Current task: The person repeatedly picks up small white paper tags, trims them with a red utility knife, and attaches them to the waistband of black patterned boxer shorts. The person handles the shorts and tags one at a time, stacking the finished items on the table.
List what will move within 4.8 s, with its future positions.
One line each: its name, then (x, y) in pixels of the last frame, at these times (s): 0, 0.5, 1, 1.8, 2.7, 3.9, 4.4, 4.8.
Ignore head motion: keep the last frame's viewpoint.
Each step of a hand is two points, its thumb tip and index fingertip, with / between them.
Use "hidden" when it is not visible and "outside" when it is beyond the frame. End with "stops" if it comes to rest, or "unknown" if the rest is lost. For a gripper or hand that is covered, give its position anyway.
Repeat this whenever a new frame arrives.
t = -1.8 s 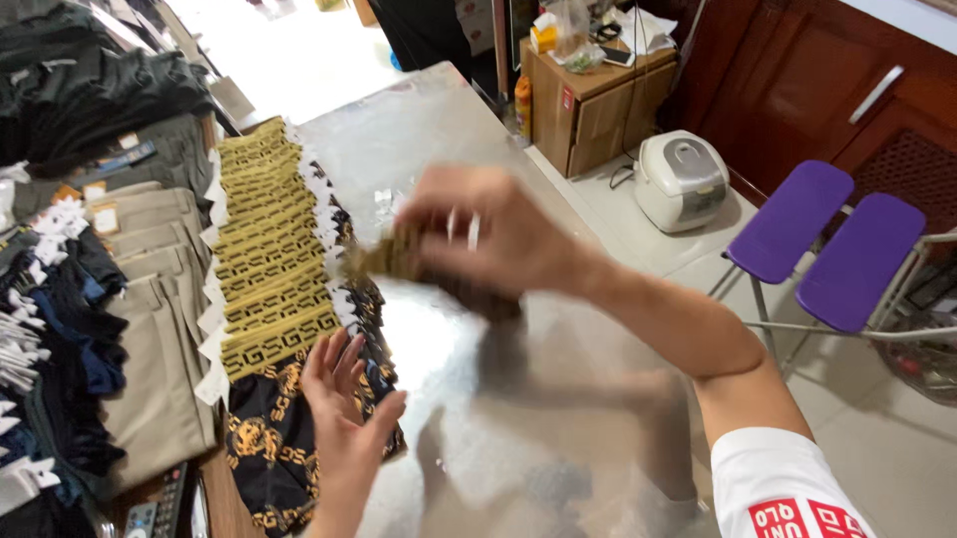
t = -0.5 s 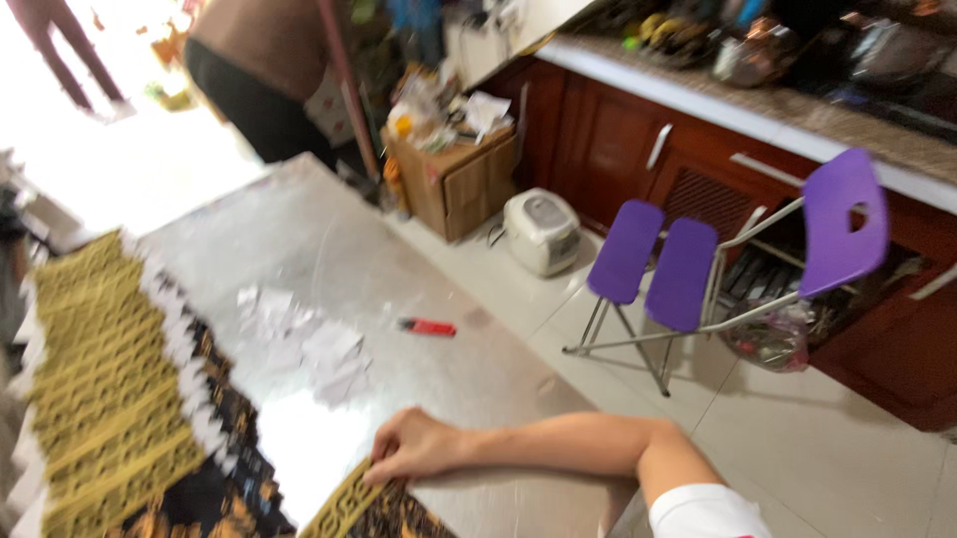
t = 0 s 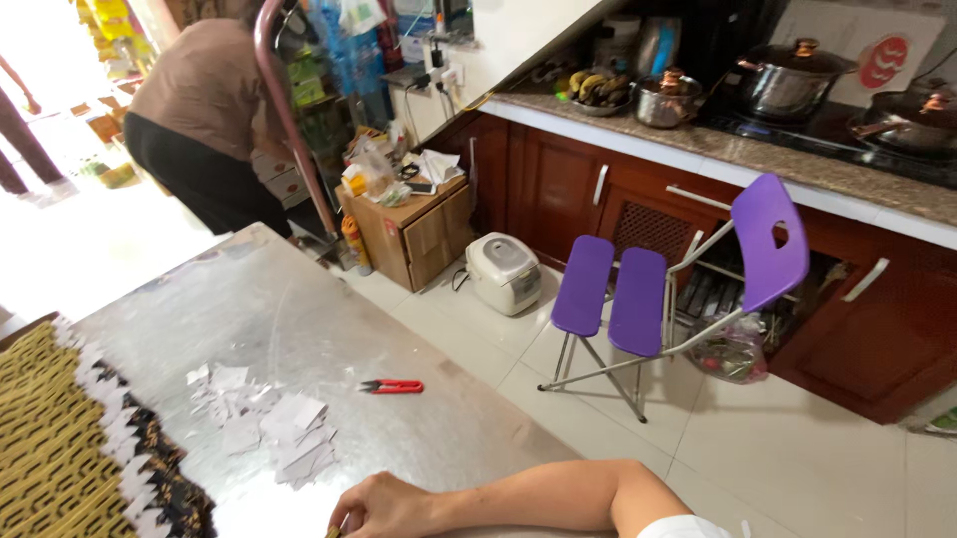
small white paper tag: hidden hidden hidden hidden hidden (318, 406) (312, 414) (305, 421)
right hand: outside/(344, 529) (324, 523)/(316, 485) outside (367, 372)/(358, 366) (353, 387)/(352, 381) (335, 412)/(319, 379) (324, 409)/(323, 399) (315, 411)/(308, 406)

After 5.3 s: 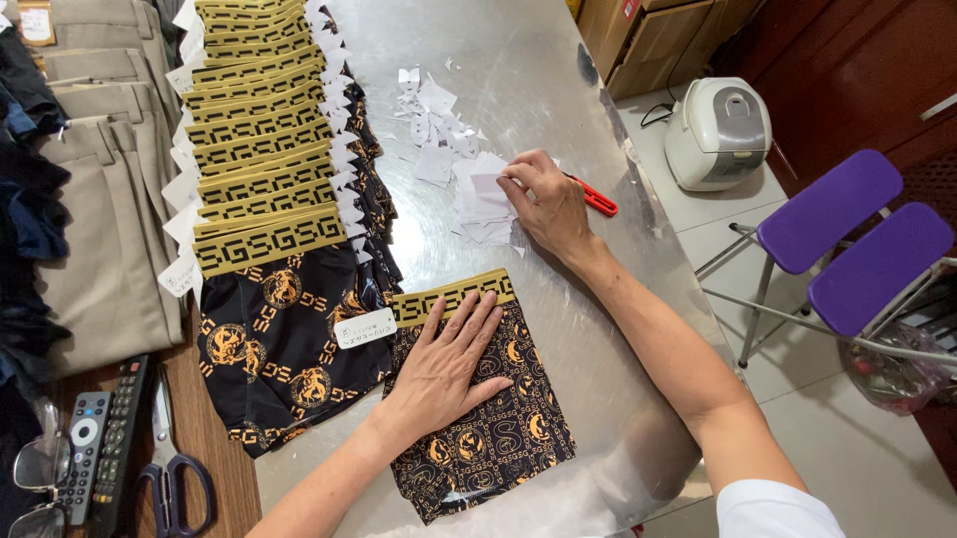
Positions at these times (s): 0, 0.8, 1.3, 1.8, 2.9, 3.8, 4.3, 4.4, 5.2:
small white paper tag: (492, 190) (483, 204) (477, 240) (479, 238) (479, 245) (481, 242) (471, 241) (464, 243) (449, 236)
red thread snips: (592, 196) (592, 196) (592, 196) (592, 196) (592, 196) (592, 196) (592, 196) (592, 196) (557, 158)
left hand: (512, 383)/(493, 306) (499, 358)/(462, 281) (462, 242)/(464, 238) (454, 237)/(467, 231) (469, 247)/(473, 243) (472, 247)/(476, 244) (460, 239)/(477, 240) (455, 237)/(471, 234) (432, 226)/(441, 215)
right hand: (501, 182)/(508, 178) (498, 192)/(492, 189) (494, 232)/(484, 225) (507, 235)/(490, 228) (486, 239)/(480, 228) (492, 234)/(485, 227) (482, 245)/(478, 237) (475, 268)/(472, 256) (567, 153)/(553, 158)

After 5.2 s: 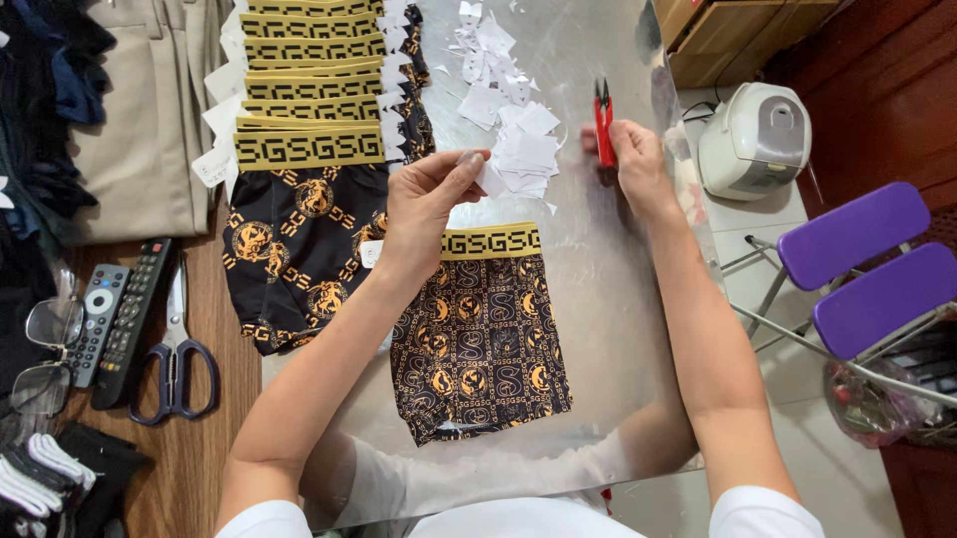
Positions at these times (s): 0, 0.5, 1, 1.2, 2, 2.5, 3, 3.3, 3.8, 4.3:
small white paper tag: (489, 176) (491, 181) (516, 139) (509, 123) (503, 113) (504, 110) (507, 112) (493, 100) (475, 79) (494, 87)
red thread snips: (604, 124) (593, 208) (633, 145) (670, 83) (562, 129) (564, 128) (570, 132) (582, 120) (519, 149) (519, 153)
left hand: (475, 162)/(485, 154) (476, 166)/(488, 161) (507, 122)/(506, 113) (498, 104)/(497, 98) (492, 108)/(493, 102) (489, 106)/(494, 103) (503, 116)/(509, 109) (496, 109)/(500, 102) (476, 100)/(480, 80) (494, 106)/(485, 75)
right hand: (614, 122)/(598, 126) (615, 184)/(590, 195) (617, 130)/(585, 146) (673, 38)/(625, 55) (507, 134)/(507, 125) (509, 139)/(506, 136) (520, 132)/(507, 134) (548, 112)/(518, 116) (533, 131)/(484, 145) (528, 135)/(488, 151)

